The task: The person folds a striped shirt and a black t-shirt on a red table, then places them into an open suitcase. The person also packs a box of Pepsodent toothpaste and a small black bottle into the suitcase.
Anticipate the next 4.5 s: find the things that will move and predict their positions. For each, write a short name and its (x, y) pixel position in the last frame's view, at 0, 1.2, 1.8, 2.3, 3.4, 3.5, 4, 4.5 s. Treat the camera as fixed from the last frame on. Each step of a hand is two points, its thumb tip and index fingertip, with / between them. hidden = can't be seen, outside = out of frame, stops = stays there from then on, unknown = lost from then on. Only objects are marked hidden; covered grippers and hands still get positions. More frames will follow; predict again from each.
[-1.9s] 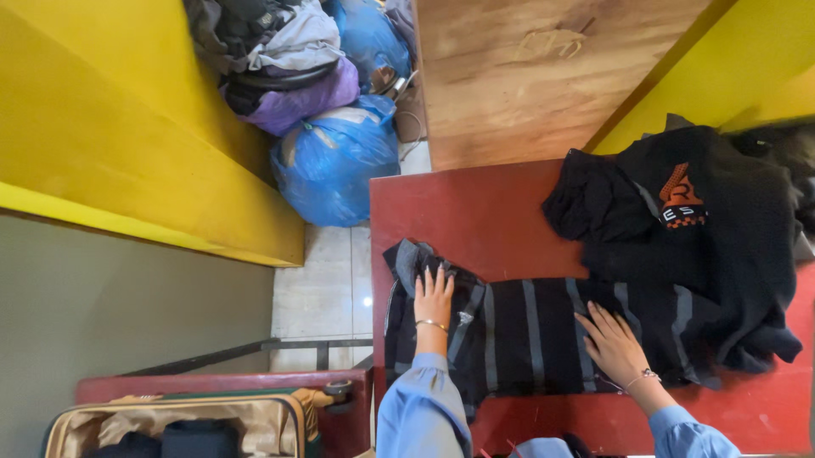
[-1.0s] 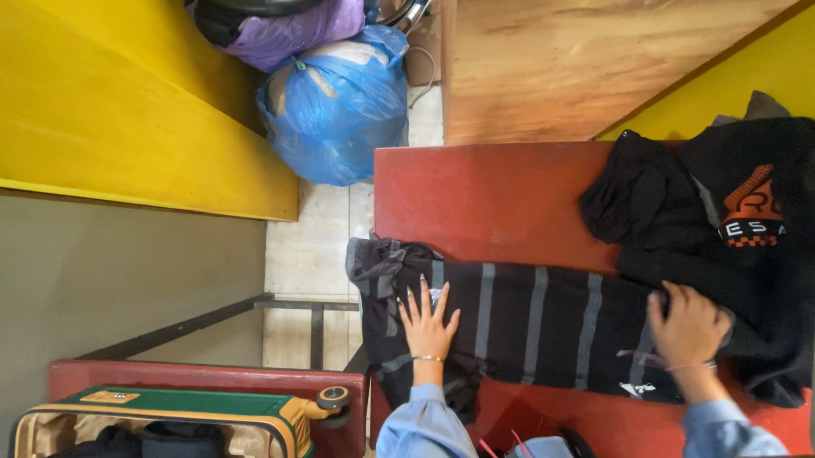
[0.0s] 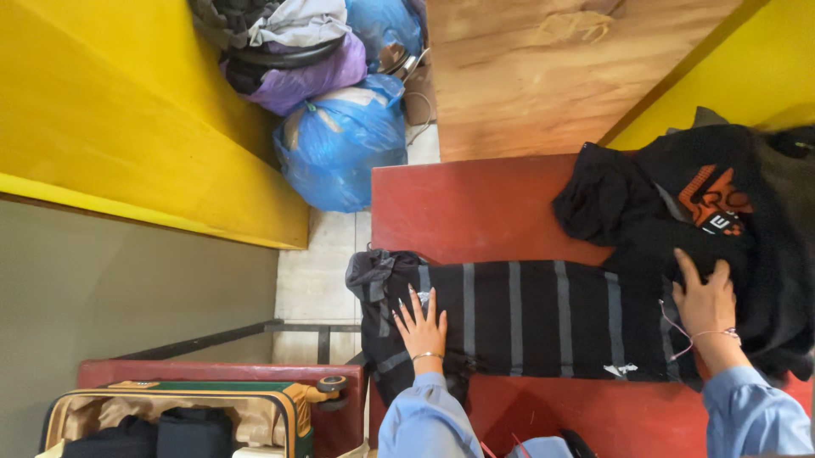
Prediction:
black shirt with grey stripes: (520, 319) (526, 324) (527, 326) (529, 348) (532, 352) (532, 351) (530, 354) (527, 357)
black top with orange print: (713, 235) (749, 241) (742, 238) stops
left hand: (444, 310)/(433, 287) (475, 347)/(467, 321) (475, 358)/(471, 333) (469, 389)/(466, 363) (518, 339)/(510, 311) (517, 339)/(509, 312) (515, 343)/(507, 316) (465, 362)/(452, 335)
right hand: (679, 287)/(678, 253) (724, 289)/(721, 261) (627, 361)/(640, 319) (635, 387)/(646, 359) (689, 333)/(701, 323) (695, 340)/(713, 322) (624, 359)/(632, 331) (653, 378)/(672, 365)

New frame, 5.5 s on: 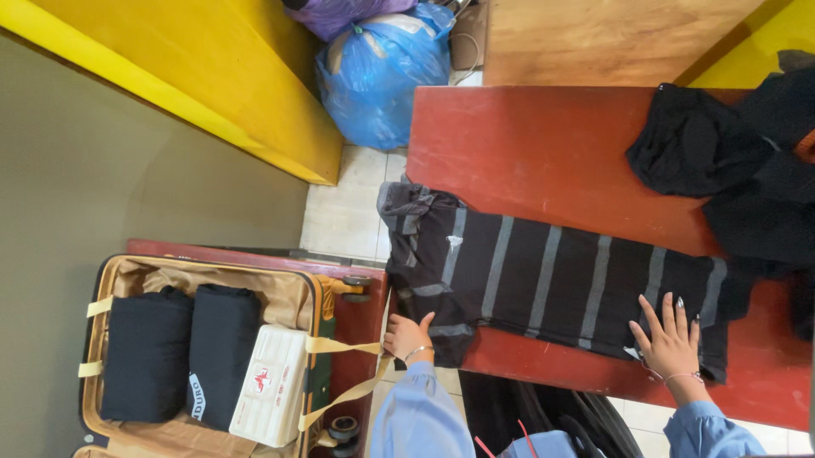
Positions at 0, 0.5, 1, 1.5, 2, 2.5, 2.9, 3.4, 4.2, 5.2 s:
black shirt with grey stripes: (550, 280) (564, 285) (578, 293) (587, 294) (581, 292) (611, 302) (620, 299) (626, 304) (620, 296) (678, 315)
left hand: (432, 316)/(397, 325) (433, 328)/(412, 321) (455, 270)/(430, 251) (460, 276)/(410, 254) (456, 281)/(419, 274) (490, 284)/(488, 254) (526, 310)/(543, 269) (514, 280)/(490, 253) (510, 275)/(494, 257) (631, 327)/(614, 287)
right hand: (628, 324)/(640, 289) (650, 333)/(664, 295) (672, 343)/(689, 308) (685, 343)/(699, 306) (620, 309)/(631, 286) (522, 296)/(518, 279) (611, 270)/(573, 286) (576, 274)/(602, 270) (527, 305)/(573, 248) (664, 307)/(653, 300)

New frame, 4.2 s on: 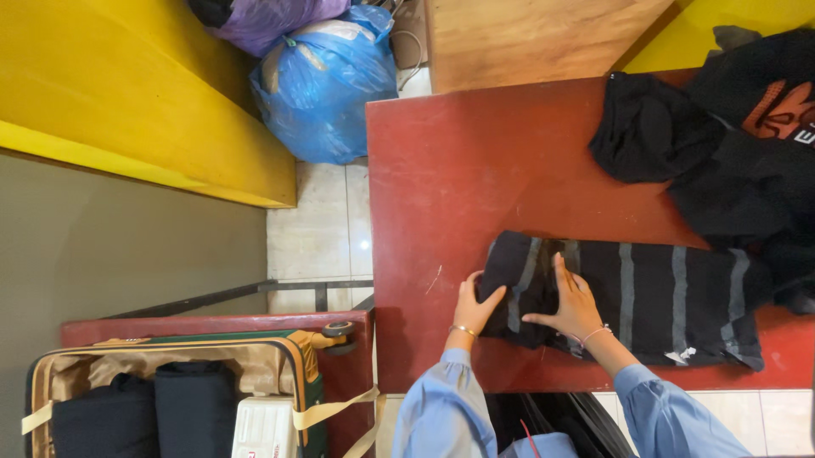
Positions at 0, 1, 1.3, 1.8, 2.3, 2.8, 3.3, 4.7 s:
black shirt with grey stripes: (616, 299) (671, 307) (680, 305) (673, 307) (669, 304) (669, 304) (618, 295) (622, 288)
left hand: (503, 291)/(482, 272) (630, 328)/(607, 288) (595, 305)/(584, 282) (592, 329)/(557, 307) (590, 299)/(552, 282) (590, 300)/(549, 285) (567, 300)/(521, 283) (585, 301)/(561, 300)
right hand: (525, 319)/(562, 254) (655, 300)/(642, 291) (622, 301)/(635, 292) (630, 287)/(643, 277) (626, 282)/(641, 276) (628, 290)/(641, 276) (565, 296)/(565, 280) (601, 288)/(624, 268)

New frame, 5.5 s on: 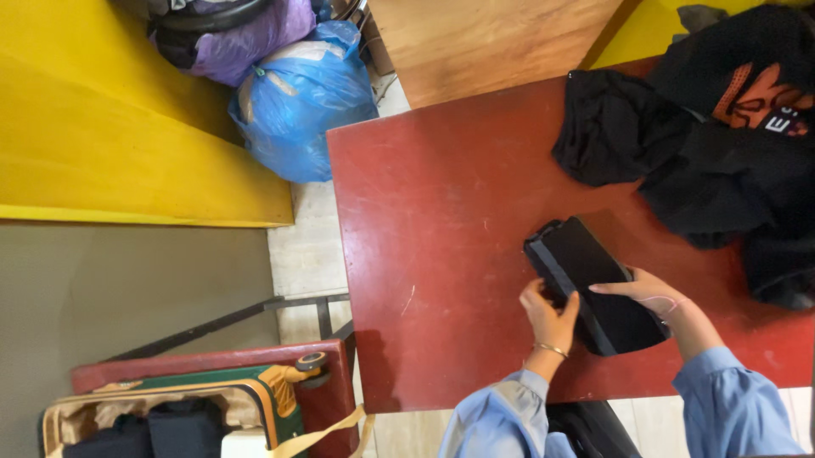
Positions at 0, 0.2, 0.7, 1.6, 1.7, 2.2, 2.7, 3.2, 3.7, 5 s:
black shirt with grey stripes: (592, 285) (589, 286) (577, 297) (429, 404) (410, 418) outside outside outside (160, 446) outside
left hand: (575, 295)/(543, 279) (568, 284)/(537, 276) (536, 288)/(532, 279) (402, 442)/(398, 407) (388, 457)/(388, 418) outside outside outside outside outside
right hand: (597, 290)/(594, 274) (590, 291)/(585, 278) (591, 308)/(574, 285) (472, 373)/(456, 401) (452, 396)/(431, 397) (349, 400)/(333, 381) (272, 414)/(246, 402) (131, 421)/(144, 401) (128, 398)/(148, 374) (120, 430)/(100, 399)

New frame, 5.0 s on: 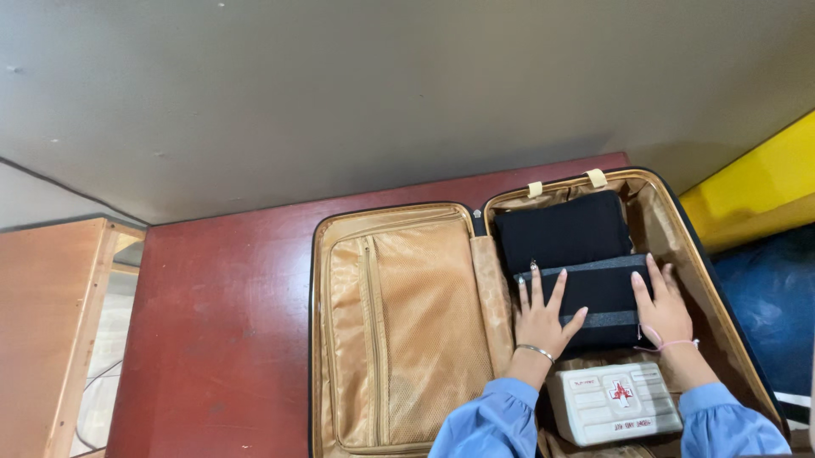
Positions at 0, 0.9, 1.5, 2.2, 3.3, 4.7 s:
black shirt with grey stripes: (591, 303) (573, 314) stops
left hand: (585, 313)/(562, 272) (552, 362)/(523, 319) (543, 424)/(533, 377) outside outside unknown
right hand: (633, 278)/(653, 251) (628, 360)/(650, 322) outside/(626, 435) outside outside outside

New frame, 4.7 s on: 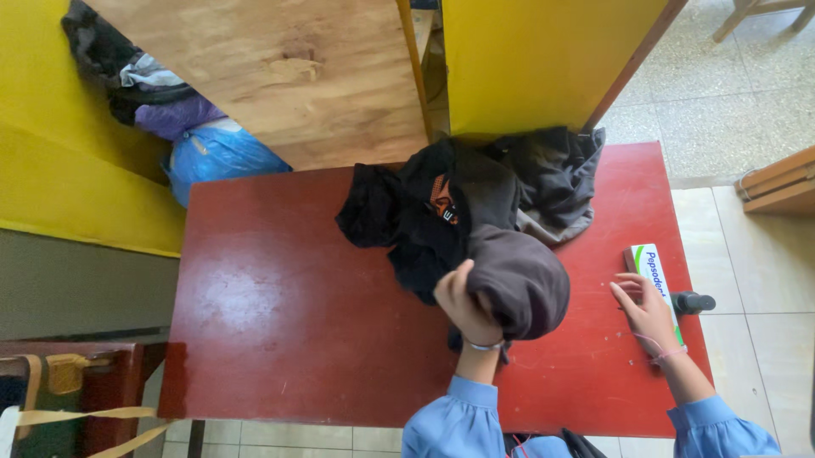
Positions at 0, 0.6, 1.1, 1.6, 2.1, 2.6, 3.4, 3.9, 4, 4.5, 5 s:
dark grey garment: (516, 282) (463, 270) (453, 272) (453, 272) (453, 272) (453, 272) (453, 272) (453, 272) hidden hidden hidden
Pepsodent toothpaste box: (655, 293) (639, 299) (577, 297) (588, 299) (575, 335) (481, 423) outside outside outside outside outside
left hand: (486, 287)/(466, 262) (509, 272)/(497, 252) (590, 310)/(562, 292) (575, 295)/(555, 282) (546, 318)/(565, 310) outside/(459, 419) outside outside outside outside outside
right hand: (617, 292)/(621, 280) (616, 317)/(652, 309) (584, 338)/(602, 315) (669, 310)/(629, 307) (595, 373)/(612, 331) (514, 418)/(518, 379) outside outside outside outside outside

